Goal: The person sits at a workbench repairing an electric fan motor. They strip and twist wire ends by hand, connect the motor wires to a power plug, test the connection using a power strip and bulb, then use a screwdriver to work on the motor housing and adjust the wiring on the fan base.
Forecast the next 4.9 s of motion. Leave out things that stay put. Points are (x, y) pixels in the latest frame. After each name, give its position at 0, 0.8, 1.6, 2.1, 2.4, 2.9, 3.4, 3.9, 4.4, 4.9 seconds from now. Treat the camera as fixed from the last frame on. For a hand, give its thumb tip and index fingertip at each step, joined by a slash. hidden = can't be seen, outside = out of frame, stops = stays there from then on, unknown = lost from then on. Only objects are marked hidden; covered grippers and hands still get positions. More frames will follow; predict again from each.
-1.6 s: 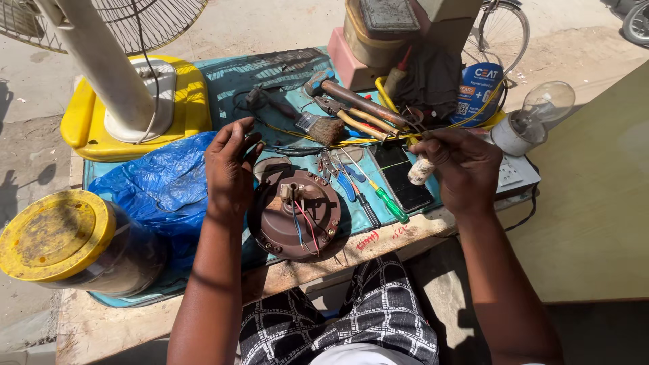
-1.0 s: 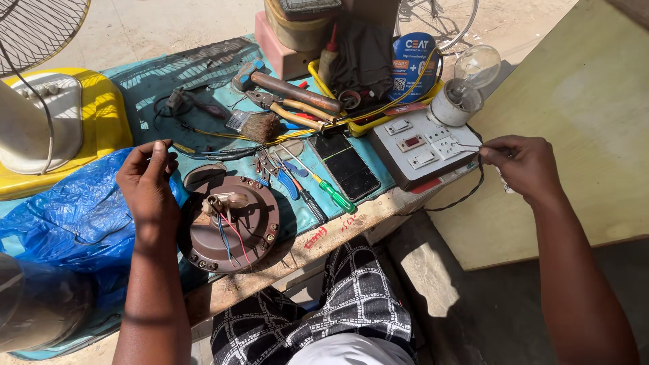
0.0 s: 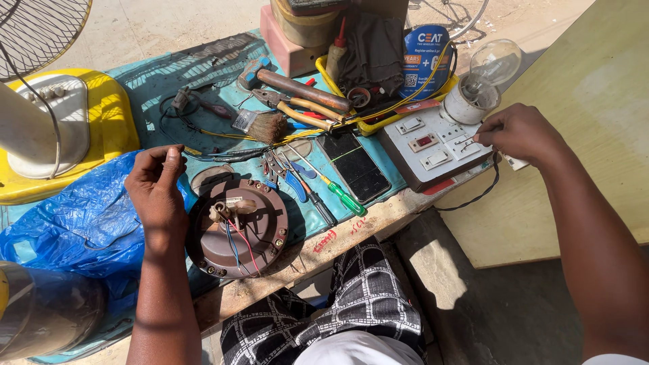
white cylindrical capacitor with wire leads: (516, 161) (374, 122) (340, 104) (318, 92) (444, 118) (527, 171) (522, 171) (522, 167) (518, 166) (478, 123)
left hand: (175, 152)/(177, 151) (183, 139)/(181, 140) (182, 135)/(181, 135) (179, 133)/(180, 135) (179, 137)/(179, 141) (176, 143)/(175, 149) (173, 145)/(174, 150) (174, 143)/(173, 150) (174, 142)/(173, 148) (176, 137)/(175, 142)
right hand: (478, 140)/(481, 136) (336, 99)/(335, 93) (274, 90)/(271, 81) (272, 83)/(270, 73) (410, 93)/(407, 84) (503, 144)/(501, 140) (496, 145)/(496, 142) (495, 140)/(494, 141) (492, 139)/(494, 140) (443, 94)/(442, 92)

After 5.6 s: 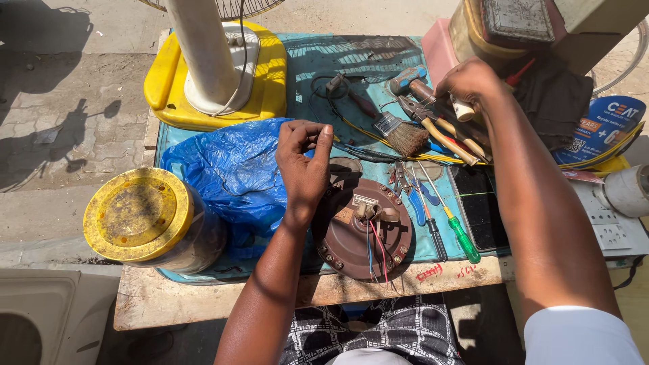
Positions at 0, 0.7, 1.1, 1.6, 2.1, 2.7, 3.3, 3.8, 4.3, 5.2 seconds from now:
white cylindrical capacitor with wire leads: (462, 107) (646, 280) outside outside outside (599, 203) (457, 125) (561, 157) outside outside
left hand: (329, 129)/(326, 130) (323, 130)/(320, 136) (321, 131)/(316, 136) (316, 128)/(312, 134) (316, 129)/(312, 136) (329, 130)/(326, 133) (336, 131)/(334, 131) (336, 130)/(334, 132) (328, 131)/(324, 138) (327, 130)/(322, 138)
right hand: (427, 88)/(425, 88) (622, 233)/(621, 226) (646, 249)/(646, 247) (648, 248)/(648, 245) (638, 246)/(642, 243) (579, 161)/(578, 160) (424, 98)/(426, 93) (527, 126)/(525, 119) outside (637, 243)/(638, 242)

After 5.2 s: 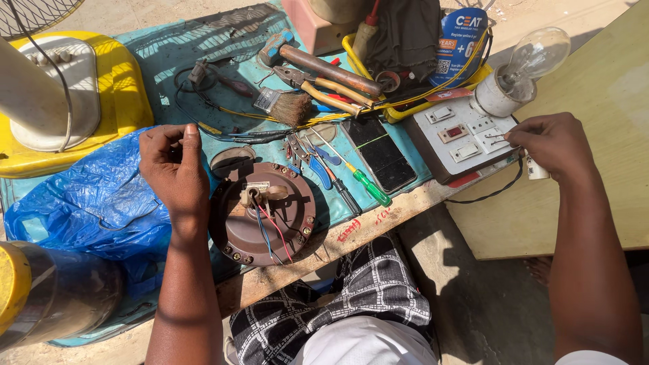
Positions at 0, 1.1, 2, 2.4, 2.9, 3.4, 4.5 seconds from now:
white cylindrical capacitor with wire leads: (536, 166) (337, 85) (357, 140) (301, 196) (282, 189) (270, 181) (258, 172)
red, blue and black motor wires: (270, 229) (270, 229) (270, 229) (270, 229) (270, 229) (270, 229) (292, 202)
left hand: (193, 126)/(193, 136) (205, 123)/(207, 125) (278, 173)/(276, 158) (283, 187)/(285, 172) (277, 183)/(287, 163) (280, 184)/(292, 162) (287, 223)/(297, 205)
right hand: (512, 138)/(513, 137) (304, 65)/(302, 58) (381, 97)/(377, 91) (353, 187)/(348, 172) (316, 196)/(314, 182) (301, 190)/(299, 182) (339, 187)/(337, 180)

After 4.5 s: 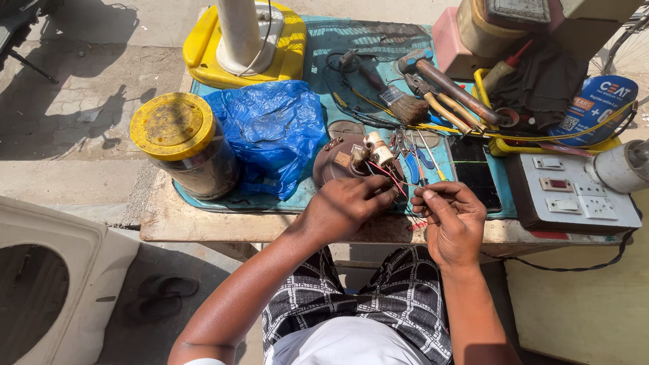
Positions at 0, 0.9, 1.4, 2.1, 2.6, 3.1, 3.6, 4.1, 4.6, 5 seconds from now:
left hand: (372, 204)/(389, 192) (378, 200)/(387, 182) (375, 202)/(391, 189) (380, 203)/(395, 188) stops
right hand: (430, 194)/(431, 187) (396, 199)/(399, 192) (396, 197)/(400, 189) (401, 198)/(405, 191) (409, 198)/(412, 192) (419, 186)/(415, 188) (413, 194)/(412, 182) (417, 187)/(414, 197) (419, 199)/(419, 188) (417, 198)/(423, 185)

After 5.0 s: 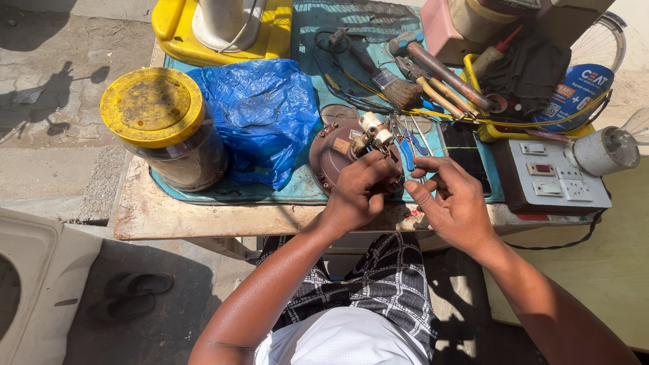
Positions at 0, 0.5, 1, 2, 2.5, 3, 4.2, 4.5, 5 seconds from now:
red, blue and black motor wires: (400, 170) (399, 171) (400, 172) (396, 172) (396, 174) (397, 175) (393, 171) (386, 160) (380, 154)
left hand: (377, 191)/(395, 171) (377, 192)/(393, 173) (377, 190)/(393, 172) (375, 191)/(391, 171) (373, 192)/(389, 171) (373, 191)/(391, 173) (373, 188)/(388, 169) (353, 177)/(366, 158) (364, 188)/(382, 170)
right hand: (412, 184)/(418, 171) (406, 179)/(403, 182) (412, 189)/(412, 175) (406, 188)/(405, 182) (404, 185)/(409, 177) (412, 192)/(414, 177) (402, 183)/(403, 170) (419, 167)/(418, 156) (391, 152)/(393, 130)

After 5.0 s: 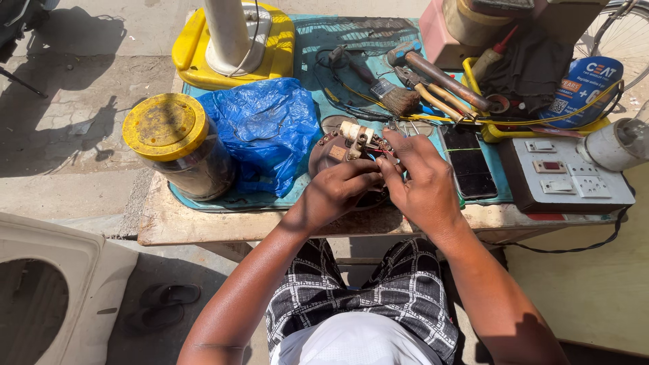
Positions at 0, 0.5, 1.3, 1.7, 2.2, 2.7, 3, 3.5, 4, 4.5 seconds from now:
red, blue and black motor wires: (378, 160) (386, 168) (386, 170) (388, 170) (387, 166) (390, 166) (394, 166) (393, 162) (392, 169) (395, 167)
left hand: (366, 194)/(381, 176) (364, 203)/(381, 182) (374, 184)/(380, 169) (374, 185)/(380, 170) (381, 180)/(382, 170) (388, 170)/(372, 165) stops
right hand: (387, 158)/(387, 137) (394, 184)/(393, 175) (388, 183)/(406, 174) (389, 183)/(410, 175) (394, 178)/(416, 171) (400, 170)/(415, 166) (405, 178)/(419, 169) (406, 179)/(398, 166) (401, 176)/(397, 179) (400, 178)/(405, 173)

